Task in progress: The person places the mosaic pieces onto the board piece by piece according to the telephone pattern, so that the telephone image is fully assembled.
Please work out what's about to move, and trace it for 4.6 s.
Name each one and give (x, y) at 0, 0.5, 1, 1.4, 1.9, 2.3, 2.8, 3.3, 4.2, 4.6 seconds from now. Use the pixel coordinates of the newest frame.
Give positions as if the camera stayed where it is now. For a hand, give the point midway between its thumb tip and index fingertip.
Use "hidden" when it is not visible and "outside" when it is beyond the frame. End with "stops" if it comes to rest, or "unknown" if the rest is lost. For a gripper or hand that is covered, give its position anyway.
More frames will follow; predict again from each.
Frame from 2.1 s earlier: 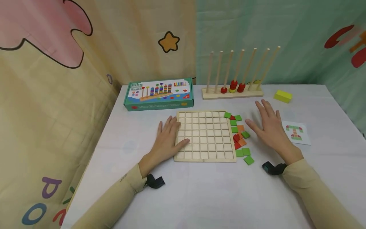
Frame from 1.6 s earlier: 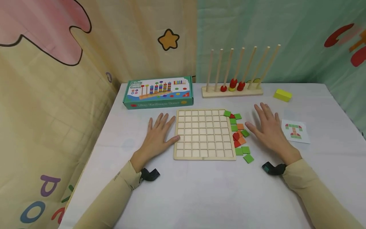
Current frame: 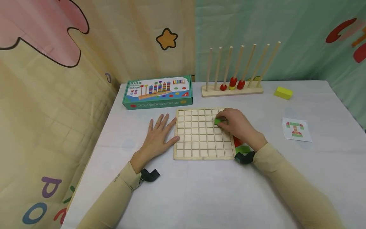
red quarter-circle tile: (231, 115) (231, 115) (231, 115) (231, 115) (232, 115) (233, 115) (218, 113) (216, 118) stops
right hand: (216, 122) (215, 123) (217, 122) (234, 113) (230, 115) (231, 115) (218, 111) (214, 117) (237, 115) (237, 114)

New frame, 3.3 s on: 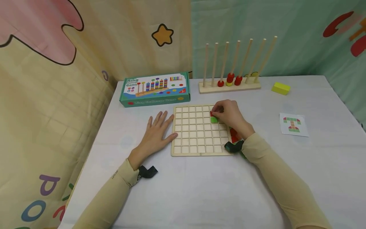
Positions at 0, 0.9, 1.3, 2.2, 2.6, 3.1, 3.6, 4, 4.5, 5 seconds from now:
green square tile: hidden (234, 112) (235, 109) (196, 113) (192, 115) stops
green square tile: (230, 118) (230, 118) (230, 118) (230, 118) (230, 118) (230, 118) (230, 118) (231, 118) (230, 113) (206, 109)
right hand: (212, 113) (234, 111) (235, 110) (195, 113) (190, 115) (204, 113) (228, 114) (230, 118) (230, 112) (206, 107)

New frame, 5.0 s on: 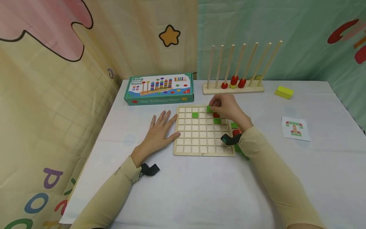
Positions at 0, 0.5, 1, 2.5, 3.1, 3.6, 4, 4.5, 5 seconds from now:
green square tile: (210, 109) (203, 115) stops
green square tile: (234, 125) hidden hidden (234, 125) (235, 118) (230, 113) (213, 111) (209, 115) (209, 115)
right hand: (210, 108) (202, 113) (201, 116) (232, 120) (234, 118) (228, 113) (213, 112) (207, 115) (208, 115)

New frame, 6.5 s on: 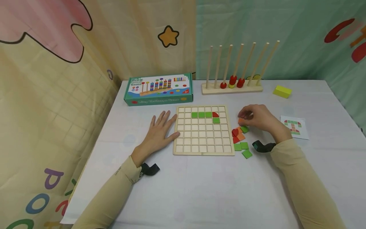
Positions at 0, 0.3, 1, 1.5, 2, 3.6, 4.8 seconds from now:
orange square tile: (241, 122) (240, 120) (206, 119) (202, 120) stops
red quarter-circle tile: (236, 132) (236, 132) hidden hidden hidden (237, 125) (196, 112)
right hand: (239, 120) (238, 120) (204, 119) (198, 120) (212, 121) (236, 127) (192, 113)

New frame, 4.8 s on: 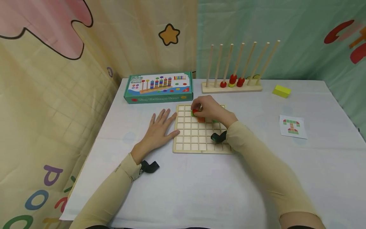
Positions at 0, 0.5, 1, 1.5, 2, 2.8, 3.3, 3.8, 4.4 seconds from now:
red quarter-circle tile: (196, 111) (189, 113) stops
green square tile: (246, 129) (246, 129) (246, 129) (246, 129) (245, 129) (245, 129) (245, 124) (222, 118) (192, 118)
right hand: (192, 112) (186, 113) (185, 114) (186, 115) (206, 114) (243, 126) (243, 126) (221, 120) (189, 119)

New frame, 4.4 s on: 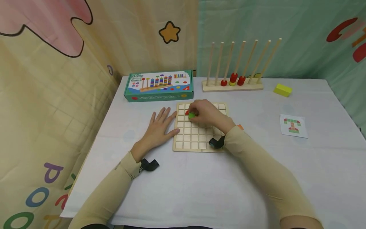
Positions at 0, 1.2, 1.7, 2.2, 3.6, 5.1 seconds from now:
red quarter-circle tile: (234, 130) (234, 130) (234, 130) (234, 130) (199, 128) (196, 131)
right hand: (189, 117) (199, 119) (224, 123) (233, 129) (198, 126) (234, 125)

